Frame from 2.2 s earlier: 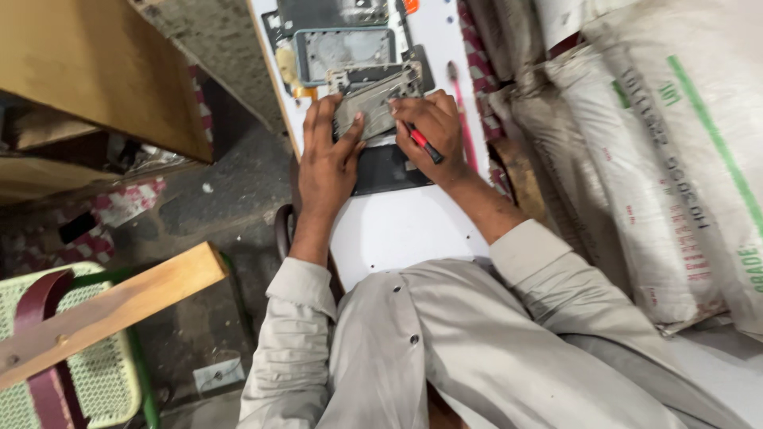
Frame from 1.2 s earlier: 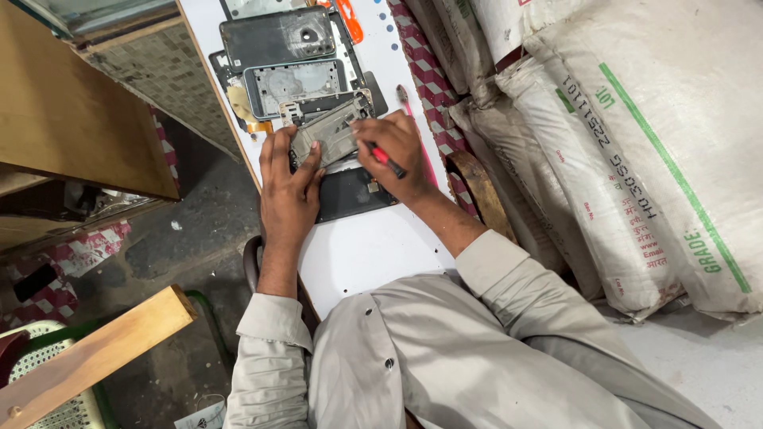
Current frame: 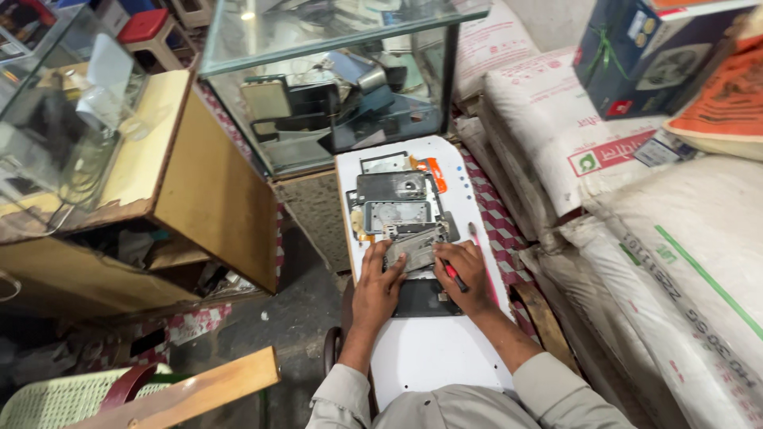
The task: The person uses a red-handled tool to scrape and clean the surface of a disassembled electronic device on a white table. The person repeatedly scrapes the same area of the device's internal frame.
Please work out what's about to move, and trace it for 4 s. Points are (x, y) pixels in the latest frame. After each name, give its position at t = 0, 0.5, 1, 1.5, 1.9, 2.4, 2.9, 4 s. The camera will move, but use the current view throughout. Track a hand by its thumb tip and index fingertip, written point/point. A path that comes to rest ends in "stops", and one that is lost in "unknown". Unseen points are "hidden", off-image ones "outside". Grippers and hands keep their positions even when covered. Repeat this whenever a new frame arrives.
right hand: (438, 260)/(435, 253) (438, 263)/(438, 257) (438, 272)/(436, 269) (441, 269)/(439, 269) (438, 267)/(435, 267) (434, 267)/(431, 264) (435, 267)/(432, 259) (435, 263)/(434, 255)

